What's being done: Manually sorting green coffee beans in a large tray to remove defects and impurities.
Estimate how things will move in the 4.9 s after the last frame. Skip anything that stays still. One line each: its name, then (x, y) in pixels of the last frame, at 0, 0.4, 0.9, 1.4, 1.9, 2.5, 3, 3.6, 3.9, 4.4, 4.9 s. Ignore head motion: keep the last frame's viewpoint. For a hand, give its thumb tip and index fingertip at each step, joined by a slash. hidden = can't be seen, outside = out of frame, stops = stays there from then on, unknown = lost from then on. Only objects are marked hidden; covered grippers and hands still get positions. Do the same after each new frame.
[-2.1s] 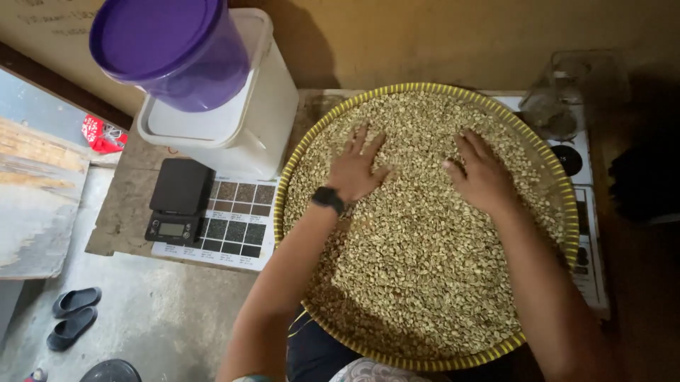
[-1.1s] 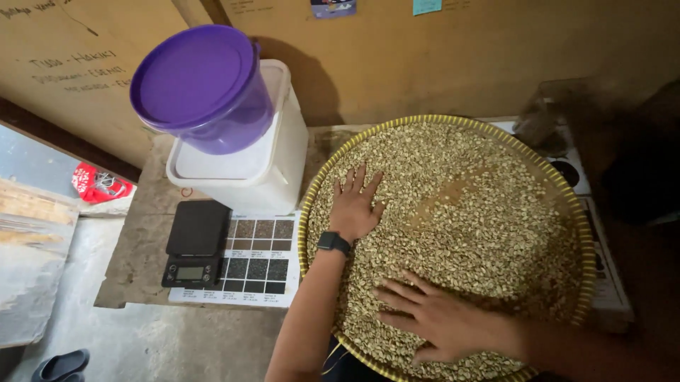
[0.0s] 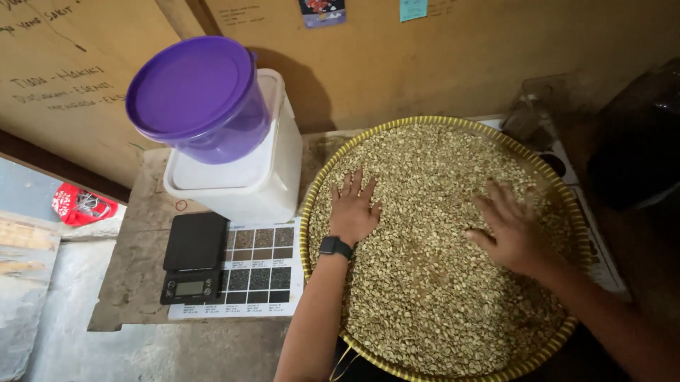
left hand: (378, 199)/(373, 179) (378, 199)/(372, 179) (376, 200)/(372, 178) (375, 200)/(372, 178) (375, 200)/(372, 179) (374, 201)/(372, 178) (375, 203)/(375, 177) (412, 226)/(421, 214) (412, 228)/(419, 221) (419, 223)/(417, 223) (406, 217)/(412, 214)
right hand: (465, 232)/(473, 193) (424, 203)/(440, 168) (433, 281)/(424, 236) (460, 233)/(482, 194) (402, 270)/(400, 231) (423, 243)/(421, 229) (432, 239)/(429, 232) (449, 226)/(445, 223) (450, 220)/(445, 215) (451, 216)/(447, 216) (454, 219)/(454, 218)

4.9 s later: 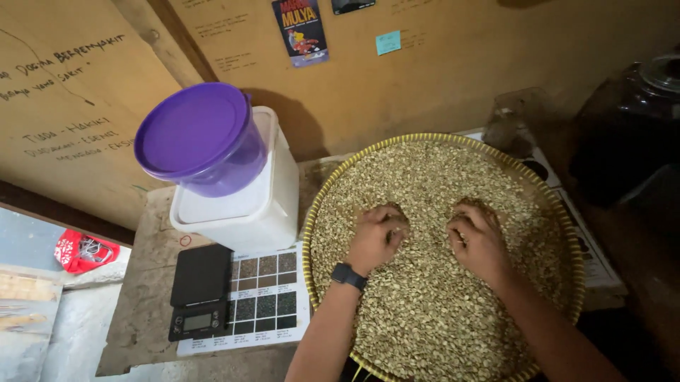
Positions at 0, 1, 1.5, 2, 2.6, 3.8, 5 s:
left hand: (403, 231)/(409, 228) (397, 225)/(387, 206) (411, 239)/(429, 224) (367, 206)/(363, 195) (365, 191)/(365, 188) (446, 232)/(448, 231) (434, 246)/(434, 237)
right hand: (450, 230)/(450, 228) (465, 230)/(447, 221) (456, 238)/(444, 234) (454, 238)/(443, 236) (453, 241)/(444, 240) (451, 233)/(446, 230) (462, 175)/(458, 161)

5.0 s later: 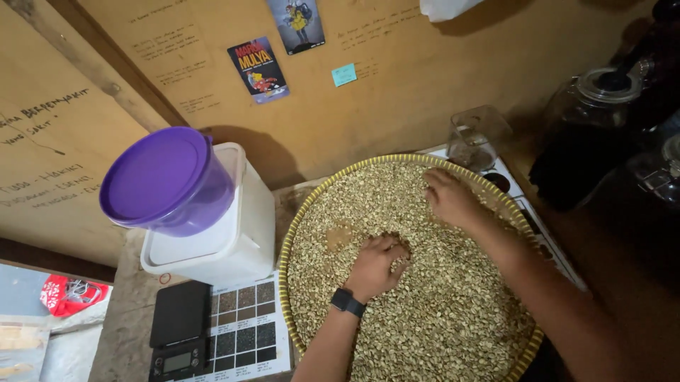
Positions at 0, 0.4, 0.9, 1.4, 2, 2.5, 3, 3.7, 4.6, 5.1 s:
left hand: (406, 266)/(405, 257) (381, 237)/(378, 227) (374, 238)/(369, 225) (371, 237)/(369, 227) (374, 246)/(374, 236) (373, 243)/(374, 233) (374, 245)/(374, 235) (371, 245)/(372, 235) (376, 245)/(377, 235) (364, 234)/(362, 227)
right hand: (428, 192)/(424, 178) (381, 239)/(375, 213) (403, 367)/(372, 319) (393, 277)/(379, 255) (422, 237)/(415, 228) (428, 270)/(426, 266) (419, 272)/(419, 269) (456, 179)/(452, 178) (417, 207)/(416, 182) (385, 287)/(372, 255)

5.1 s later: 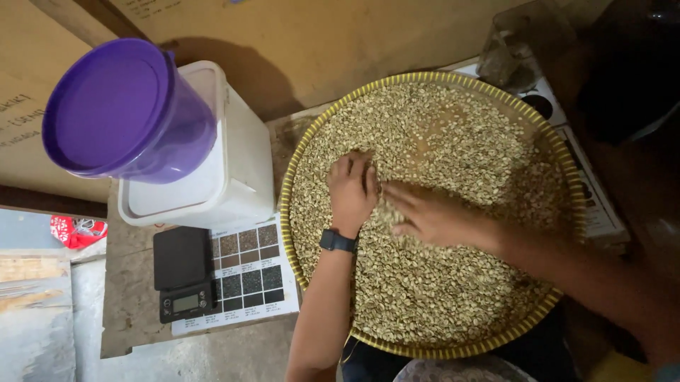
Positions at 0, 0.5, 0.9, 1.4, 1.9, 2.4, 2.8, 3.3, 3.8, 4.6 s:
left hand: (374, 167)/(372, 158) (376, 169)/(374, 159) (376, 171)/(375, 159) (373, 166)/(372, 152) (384, 160)/(357, 137) (452, 169)/(429, 127) (487, 238)/(474, 185) (506, 265)/(511, 226) (426, 189)/(412, 164) (362, 195)/(319, 171)
right hand: (397, 224)/(382, 191) (421, 248)/(403, 231) (473, 170)/(486, 133) (388, 224)/(392, 174) (440, 171)/(435, 147) (459, 148)/(463, 131) (460, 149)/(464, 133) (460, 148)/(465, 133) (459, 153)/(465, 138) (461, 154)/(462, 142)

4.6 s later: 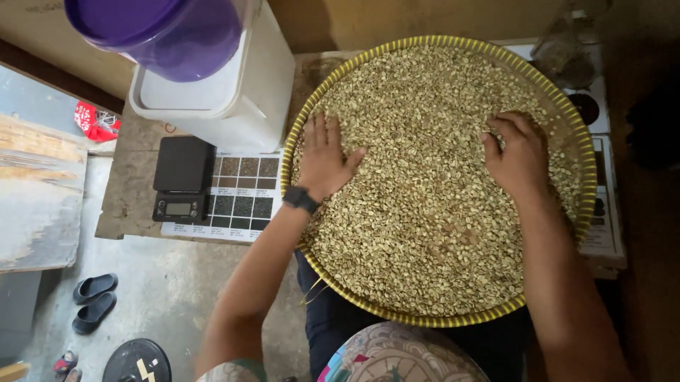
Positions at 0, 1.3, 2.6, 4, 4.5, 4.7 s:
left hand: (371, 150)/(335, 116) (363, 187)/(334, 152) (388, 151)/(383, 130) (377, 152)/(371, 128) stops
right hand: (484, 134)/(490, 122) (487, 137)/(489, 124) (439, 168)/(446, 165) (443, 245)/(436, 234) (437, 239)/(435, 232) (435, 238)/(429, 229)

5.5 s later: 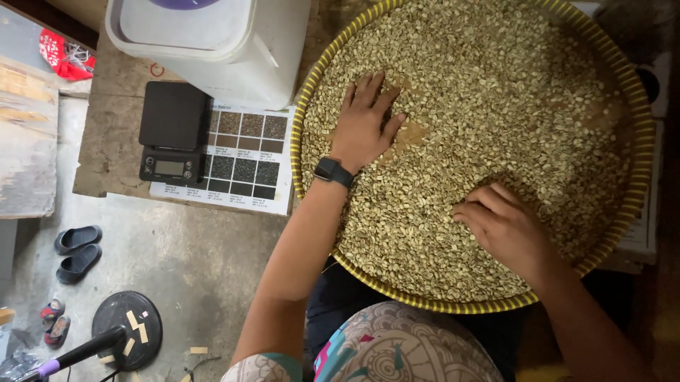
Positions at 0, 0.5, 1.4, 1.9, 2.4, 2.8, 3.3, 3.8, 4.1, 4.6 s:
green coffee beans: (465, 152) (466, 152) (465, 161) (465, 161) (465, 161) (457, 167) stops
left hand: (403, 116)/(397, 87) (403, 112)/(398, 88) (403, 115)/(399, 84) (407, 113)/(402, 83) (410, 110)/(402, 84) (436, 77)/(419, 40) (532, 170)/(541, 126) (533, 259)/(554, 220) (530, 202)/(541, 158) (442, 128)/(440, 101)
right hand: (463, 219)/(455, 212) (459, 216)/(458, 214) outside (512, 235)/(502, 227) outside (551, 208)/(535, 194) (577, 188)/(578, 171) (571, 190)/(585, 169) (569, 186)/(578, 170) (565, 189)/(571, 173)

